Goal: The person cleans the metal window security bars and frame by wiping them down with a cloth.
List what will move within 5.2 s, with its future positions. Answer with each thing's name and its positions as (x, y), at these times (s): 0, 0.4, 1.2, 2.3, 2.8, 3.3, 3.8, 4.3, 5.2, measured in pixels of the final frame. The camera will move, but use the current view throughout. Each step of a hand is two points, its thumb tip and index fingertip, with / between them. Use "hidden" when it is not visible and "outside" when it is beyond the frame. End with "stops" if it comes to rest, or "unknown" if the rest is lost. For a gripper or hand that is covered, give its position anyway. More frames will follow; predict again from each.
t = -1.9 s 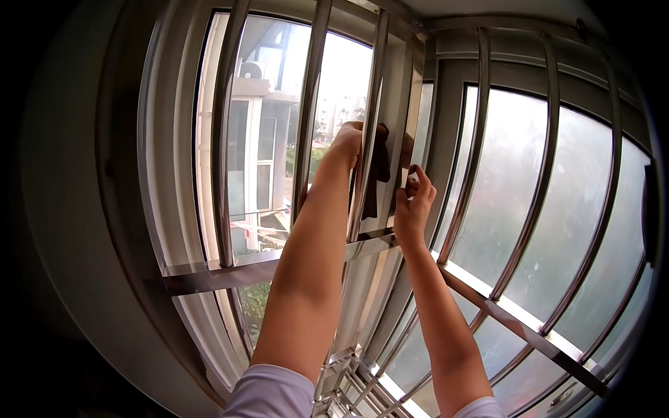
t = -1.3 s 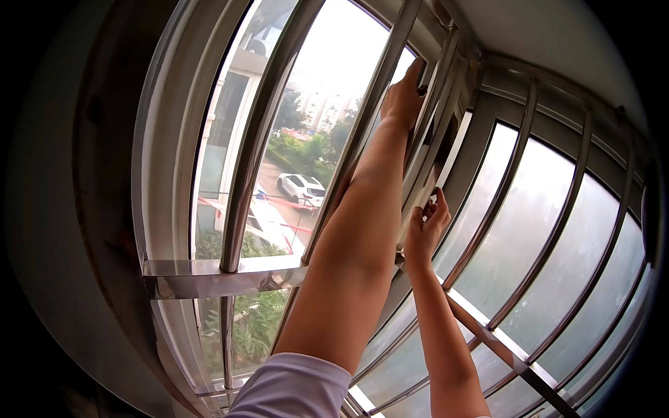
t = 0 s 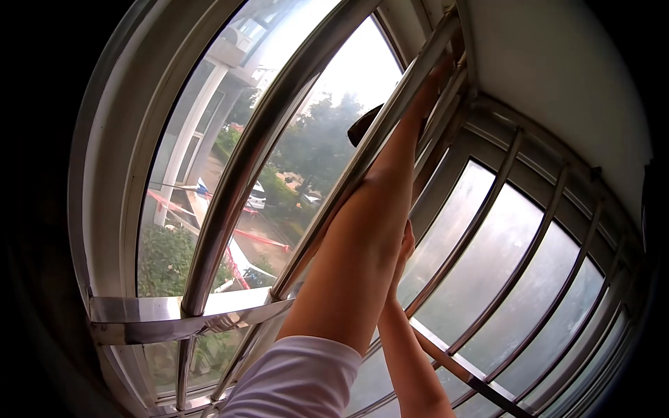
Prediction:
dark brown cloth: (365, 125) (368, 123) (371, 122) (364, 130) (400, 95) (439, 59) (357, 188) (281, 397) outside
left hand: (458, 57)/(436, 65) (456, 57)/(435, 58) (454, 57)/(435, 49) (451, 74)/(438, 62) (447, 98)/(441, 56) (429, 89)/(434, 64) (418, 114)/(421, 112) (331, 410)/(338, 404) outside

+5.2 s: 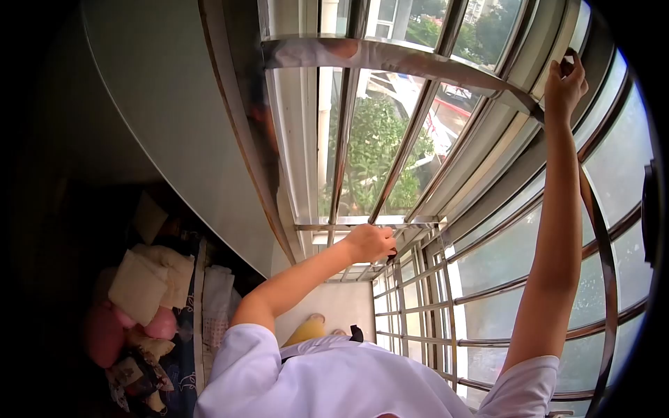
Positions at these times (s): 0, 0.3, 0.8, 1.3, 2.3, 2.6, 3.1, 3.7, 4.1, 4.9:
dark brown cloth: (391, 252) (382, 149) (348, 157) (351, 143) (348, 134) (348, 133) (350, 136) (351, 137) stops
left hand: (391, 253)/(384, 246) (377, 144)/(355, 116) (361, 138)/(346, 117) (366, 142)/(353, 119) (365, 135)/(352, 113) (365, 136)/(355, 110) (366, 139)/(355, 114) (366, 141)/(353, 116) (366, 141)/(353, 119) (366, 145)/(352, 125)

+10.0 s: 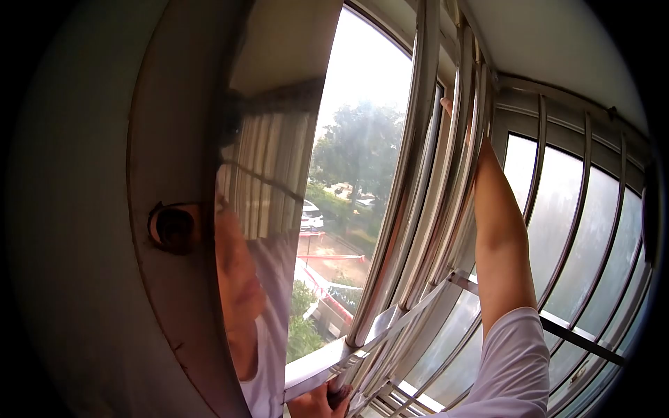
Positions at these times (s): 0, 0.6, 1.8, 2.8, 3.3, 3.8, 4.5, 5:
dark brown cloth: (339, 396) (340, 396) outside (505, 206) (499, 115) (492, 157) hidden hidden
left hand: (350, 394)/(332, 382) (350, 393)/(332, 383) (389, 416)/(386, 407) (432, 269)/(471, 240) (383, 270)/(394, 219) (387, 268)/(394, 221) unknown
right hand: (445, 95)/(463, 65) (444, 91)/(457, 64) (477, 199)/(473, 190) (522, 198)/(525, 182) (480, 107)/(493, 87) (478, 164)/(488, 140) unknown

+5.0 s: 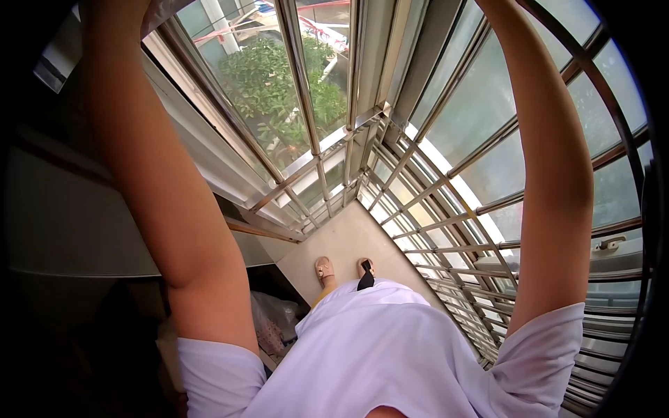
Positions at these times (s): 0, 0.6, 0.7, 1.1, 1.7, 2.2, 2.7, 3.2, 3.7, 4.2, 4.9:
dark brown cloth: hidden (359, 128) (349, 150) (331, 117) (387, 85) outside outside outside outside outside (200, 5)
right hand: outside (366, 126)/(369, 110) (359, 154)/(357, 143) (341, 135)/(329, 119) (413, 87)/(410, 65) outside outside outside outside (203, 19)/outside (181, 47)/(154, 18)

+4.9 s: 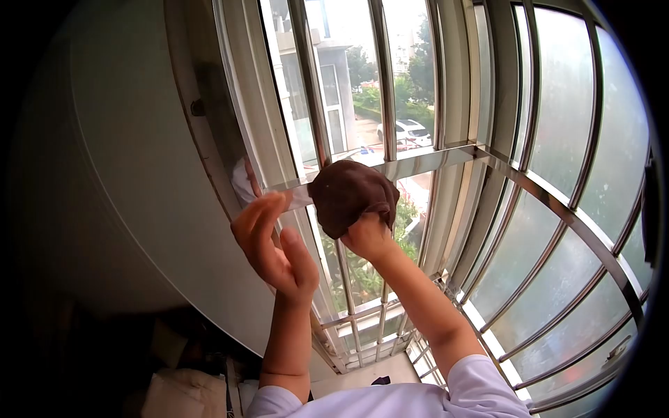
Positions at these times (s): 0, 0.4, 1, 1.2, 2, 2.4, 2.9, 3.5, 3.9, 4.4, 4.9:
dark brown cloth: (351, 196) (291, 216) (428, 236) (409, 282) (393, 319) (397, 321) (398, 341) (403, 350) (409, 352) (426, 371) (409, 355)
left hand: (292, 228)/(282, 199) (302, 284)/(305, 281) (346, 288)/(350, 281) (373, 277)/(369, 266) (387, 303)/(398, 302) (373, 310)/(381, 310) (371, 345)/(362, 329) (379, 346)/(379, 349) (407, 351)/(409, 354) (357, 251)/(337, 236) (351, 229)/(348, 242)
right hand: (335, 214)/(329, 193) (280, 218)/(270, 193) (435, 236)/(424, 223) (442, 264)/(423, 260) (418, 309)/(406, 315) (423, 320)/(429, 302) (430, 347)/(431, 334) (432, 345)/(433, 349) (405, 358)/(408, 350) (425, 372)/(426, 366) (411, 354)/(413, 349)

